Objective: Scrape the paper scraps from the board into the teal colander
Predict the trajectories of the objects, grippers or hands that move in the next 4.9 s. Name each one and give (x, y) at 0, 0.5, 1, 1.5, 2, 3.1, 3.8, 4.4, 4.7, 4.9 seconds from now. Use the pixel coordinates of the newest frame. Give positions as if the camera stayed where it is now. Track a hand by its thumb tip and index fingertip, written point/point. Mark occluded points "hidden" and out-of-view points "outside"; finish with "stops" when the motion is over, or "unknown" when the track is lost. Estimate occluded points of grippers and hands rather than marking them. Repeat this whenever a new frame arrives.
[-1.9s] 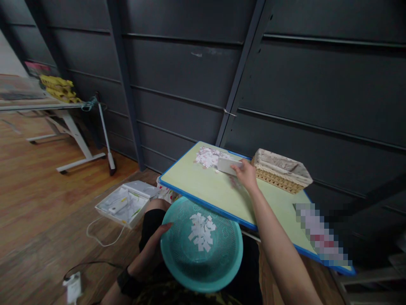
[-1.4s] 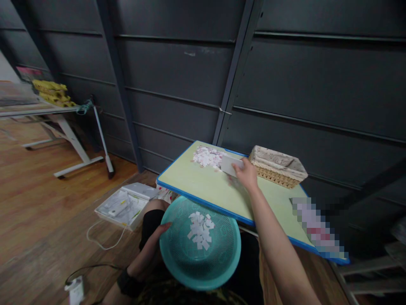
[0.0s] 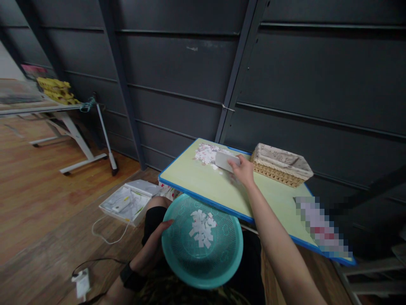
white plastic scraper: (227, 162) (223, 164) (228, 167) (227, 167) (226, 167) (223, 166) (228, 167) (224, 167) (237, 165) (237, 167)
right hand: (229, 160)/(232, 162) (227, 161)/(228, 162) (230, 162)/(233, 164) (228, 163)/(230, 164) (227, 163)/(230, 165) (226, 163)/(228, 165) (230, 163)/(233, 165) (225, 164)/(229, 166) (239, 160)/(242, 162) (241, 163)/(245, 165)

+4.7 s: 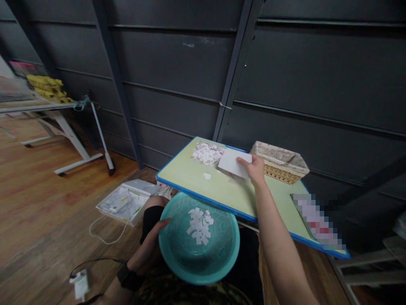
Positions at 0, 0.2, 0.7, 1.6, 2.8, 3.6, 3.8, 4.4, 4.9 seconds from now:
white plastic scraper: (235, 163) (235, 165) (226, 168) (226, 170) (218, 172) (218, 178) (217, 178) (222, 163) (213, 157)
right hand: (237, 158)/(240, 160) (238, 161)/(243, 163) (228, 164)/(232, 165) (227, 166)/(232, 166) (222, 170)/(225, 168) (221, 176)/(223, 173) (219, 175)/(222, 173) (227, 163)/(229, 164) (216, 156)/(216, 158)

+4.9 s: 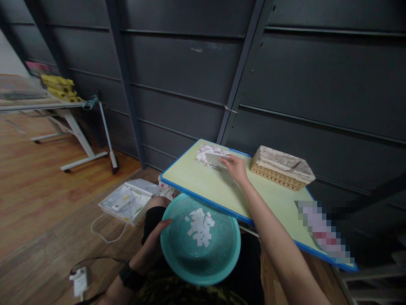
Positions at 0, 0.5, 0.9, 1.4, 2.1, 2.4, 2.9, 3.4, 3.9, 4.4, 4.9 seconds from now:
teal plastic colander: (200, 238) (200, 240) (200, 240) (201, 241) (201, 241) (201, 240) (201, 240) (201, 239) (201, 239) (195, 231) (193, 227)
white plastic scraper: (217, 160) (227, 162) (227, 163) (222, 165) (219, 166) (226, 165) (228, 164) (226, 169) (227, 176) (220, 174) (216, 179)
left hand: (176, 220)/(180, 224) (174, 221)/(181, 221) (174, 221)/(181, 221) (173, 221)/(180, 221) (174, 221)/(181, 223) (175, 221)/(181, 221) (174, 220)/(180, 221) (174, 219)/(180, 221) (174, 220)/(181, 219) (169, 216)/(177, 216) (167, 214)/(174, 209)
right hand: (220, 159)/(220, 161) (228, 158)/(231, 164) (229, 160)/(233, 167) (226, 161)/(229, 167) (223, 162)/(225, 166) (229, 160)/(231, 164) (229, 160)/(231, 165) (227, 165)/(230, 170) (230, 173)/(233, 179) (223, 170)/(227, 179) (218, 178)/(223, 185)

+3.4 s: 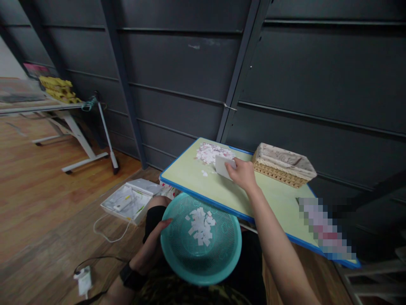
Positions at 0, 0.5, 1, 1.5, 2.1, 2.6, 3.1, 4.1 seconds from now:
teal plastic colander: (201, 238) (201, 237) (196, 230) (193, 226) (194, 227) (194, 228) (194, 227) (194, 232)
white plastic scraper: (226, 168) (227, 175) (219, 173) (215, 178) (214, 179) (215, 186) (210, 195) (200, 173)
left hand: (174, 219)/(180, 220) (174, 219)/(181, 218) (169, 216)/(177, 215) (167, 213)/(174, 208) (167, 213)/(175, 209) (169, 213)/(177, 210) (169, 214)/(174, 206) (170, 216)/(179, 215)
right hand: (227, 164)/(229, 168) (230, 172)/(233, 177) (223, 169)/(227, 177) (218, 176)/(223, 184) (218, 179)/(217, 182) (218, 187)/(216, 189) (214, 195)/(212, 197) (203, 181)/(200, 180)

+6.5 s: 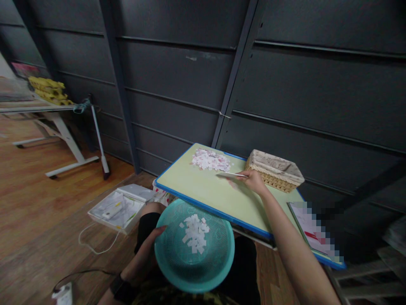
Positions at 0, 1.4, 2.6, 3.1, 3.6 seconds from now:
white plastic scraper: (232, 176) (218, 164) (225, 170) stops
pile of white paper scraps: (210, 160) (201, 158) (206, 158) (205, 156) (207, 159)
left hand: (170, 227)/(176, 227) (161, 224)/(167, 223) unknown
right hand: (237, 177)/(234, 178) (223, 163)/(223, 159) (230, 164)/(228, 162) stops

